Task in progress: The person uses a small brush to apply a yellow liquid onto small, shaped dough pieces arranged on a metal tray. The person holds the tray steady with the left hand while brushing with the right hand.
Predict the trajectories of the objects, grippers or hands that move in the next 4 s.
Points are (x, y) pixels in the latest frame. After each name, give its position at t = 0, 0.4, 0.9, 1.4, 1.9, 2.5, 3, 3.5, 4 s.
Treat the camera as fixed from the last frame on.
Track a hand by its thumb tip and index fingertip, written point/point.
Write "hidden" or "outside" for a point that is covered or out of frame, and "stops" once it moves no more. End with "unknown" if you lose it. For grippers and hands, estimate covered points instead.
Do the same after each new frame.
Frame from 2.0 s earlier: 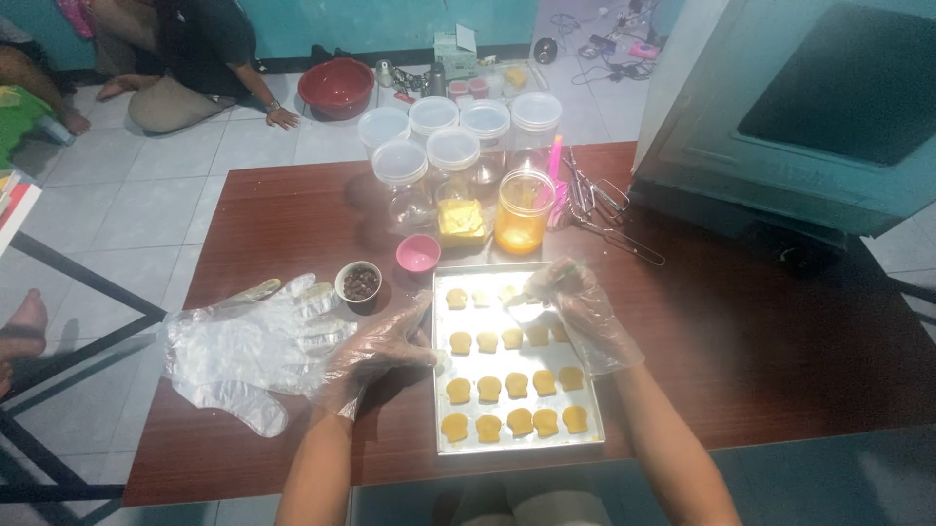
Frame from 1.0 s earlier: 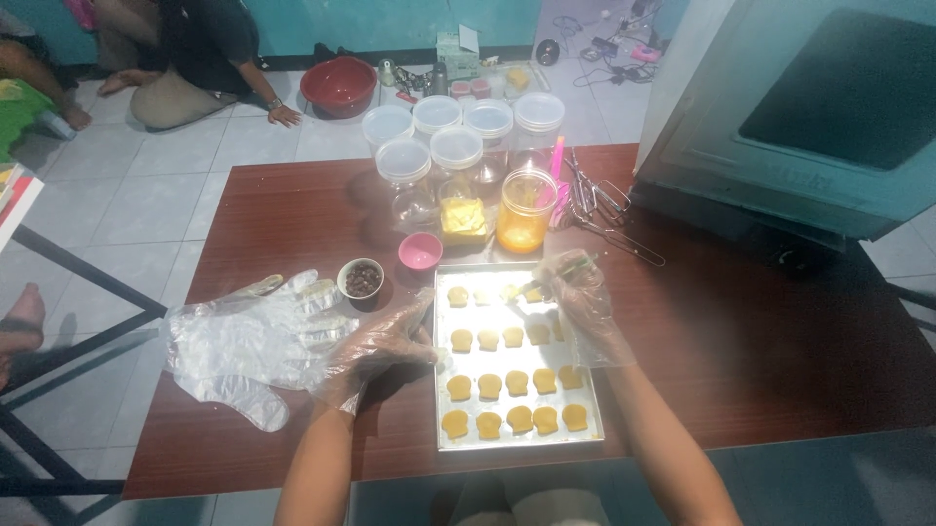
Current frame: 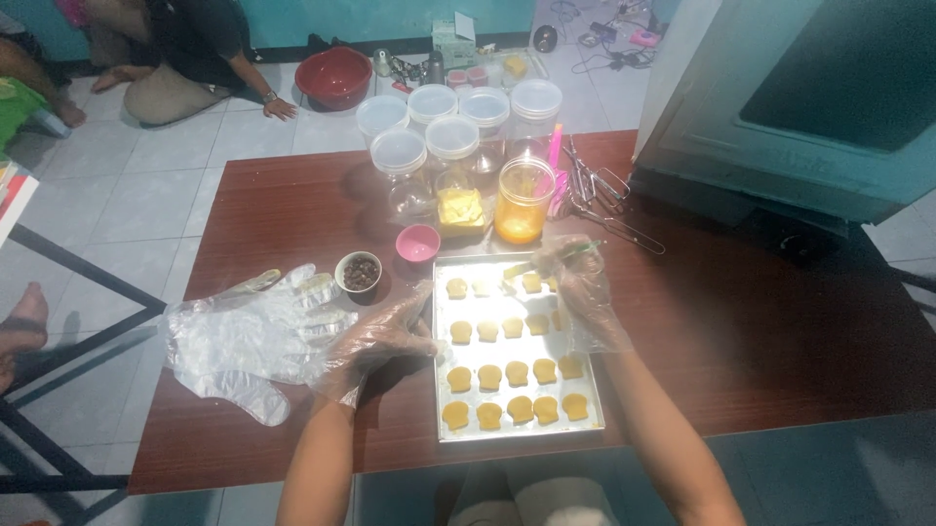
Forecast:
left hand: (455, 352)/(439, 340) (454, 348)/(444, 326) (454, 348)/(449, 314) (451, 349)/(450, 305) (449, 349)/(450, 293) (451, 344)/(442, 324) (448, 352)/(438, 338) (456, 356)/(445, 334) (445, 349)/(450, 282)
right hand: (538, 251)/(545, 249) (545, 253)/(552, 244) (548, 258)/(555, 242) (547, 260)/(553, 238) (531, 252)/(537, 235) (540, 261)/(539, 267) (541, 260)/(535, 265) (530, 266)/(531, 266) (560, 282)/(555, 252)

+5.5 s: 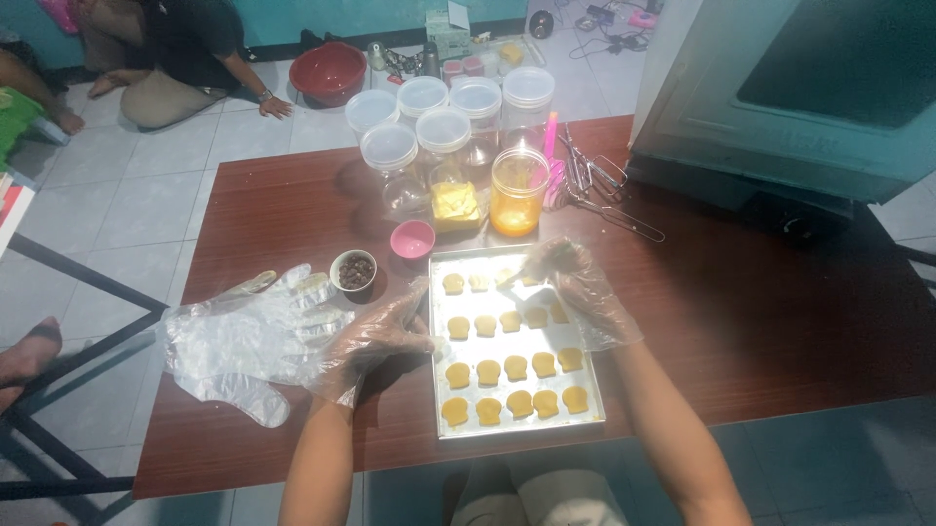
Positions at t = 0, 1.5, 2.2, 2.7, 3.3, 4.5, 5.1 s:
left hand: (450, 349)/(444, 326) (445, 345)/(436, 331) (443, 350)/(432, 337) (448, 354)/(437, 335) (445, 350)/(443, 292) (447, 357)/(446, 293) (441, 355)/(444, 301)
right hand: (524, 270)/(521, 270) (534, 257)/(537, 254) (524, 259)/(552, 241) (533, 253)/(536, 243) (533, 253)/(540, 248) (537, 256)/(545, 247) (534, 260)/(537, 251)

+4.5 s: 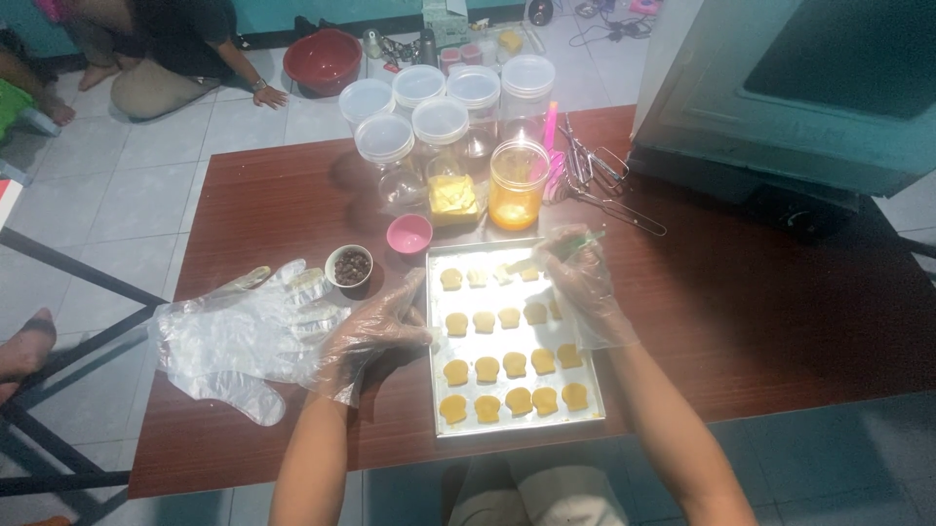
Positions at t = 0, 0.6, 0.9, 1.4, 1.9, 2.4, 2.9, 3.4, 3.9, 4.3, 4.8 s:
left hand: (446, 350)/(445, 286) (440, 348)/(443, 293) (440, 343)/(443, 296) (444, 343)/(448, 302) (438, 342)/(442, 307) (442, 350)/(444, 302) (444, 352)/(445, 304) (447, 357)/(447, 300) (446, 351)/(444, 282) stops
right hand: (537, 247)/(545, 239) (533, 252)/(537, 242) (538, 246)/(541, 238) (523, 254)/(525, 245) (521, 260)/(520, 250) (526, 257)/(520, 240) (525, 255)/(527, 240) (524, 257)/(525, 239) (535, 254)/(534, 241) (526, 265)/(533, 250) (531, 258)/(544, 244)

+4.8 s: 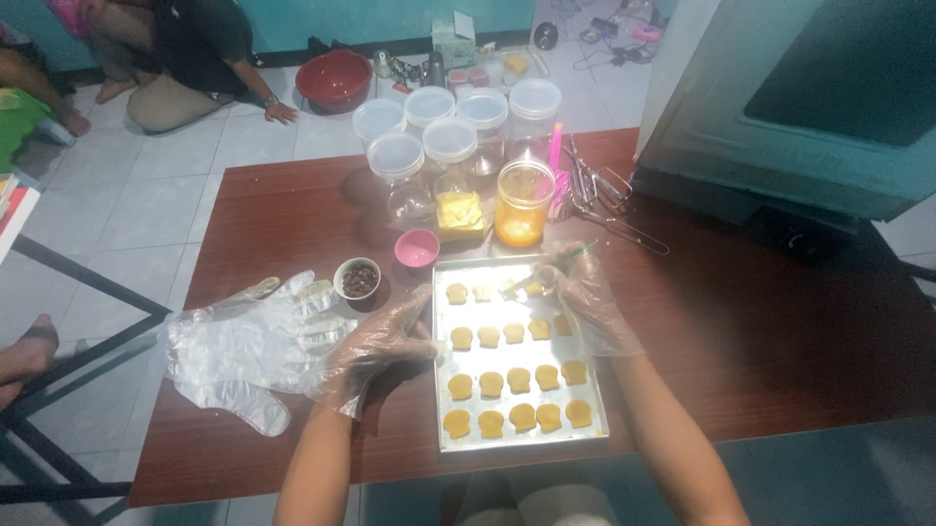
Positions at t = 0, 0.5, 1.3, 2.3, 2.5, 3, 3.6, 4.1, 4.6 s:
right hand: (536, 272)/(549, 259) (539, 260)/(561, 250) (550, 254)/(569, 251) (536, 256)/(553, 252) (546, 254)/(560, 250) (548, 258)/(560, 250) (539, 261)/(553, 256) (535, 265)/(546, 256) (532, 266)/(542, 263)

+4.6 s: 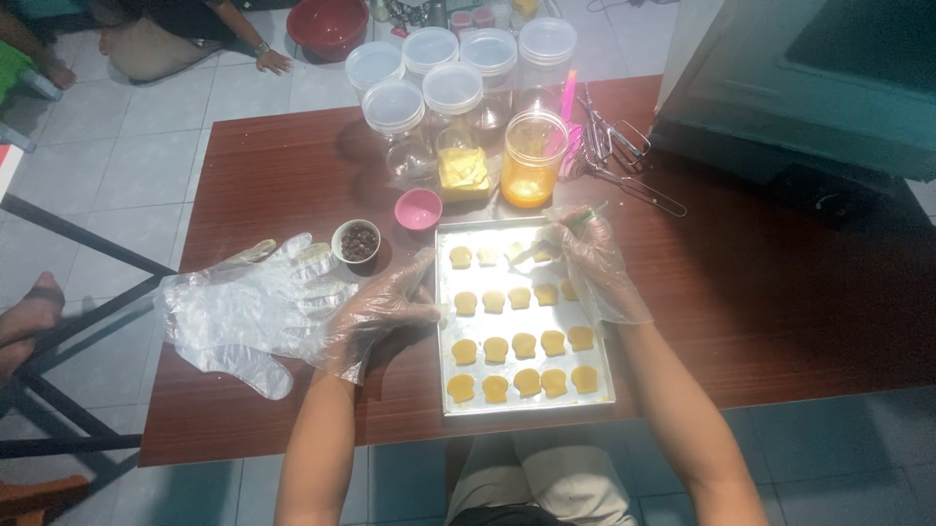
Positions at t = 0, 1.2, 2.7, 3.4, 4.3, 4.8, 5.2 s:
right hand: (540, 225)/(551, 221) (546, 221)/(558, 220) (544, 216)/(554, 215) (546, 217)/(555, 217) (558, 214)/(566, 215) (546, 219)/(556, 218) (541, 222)/(550, 220)

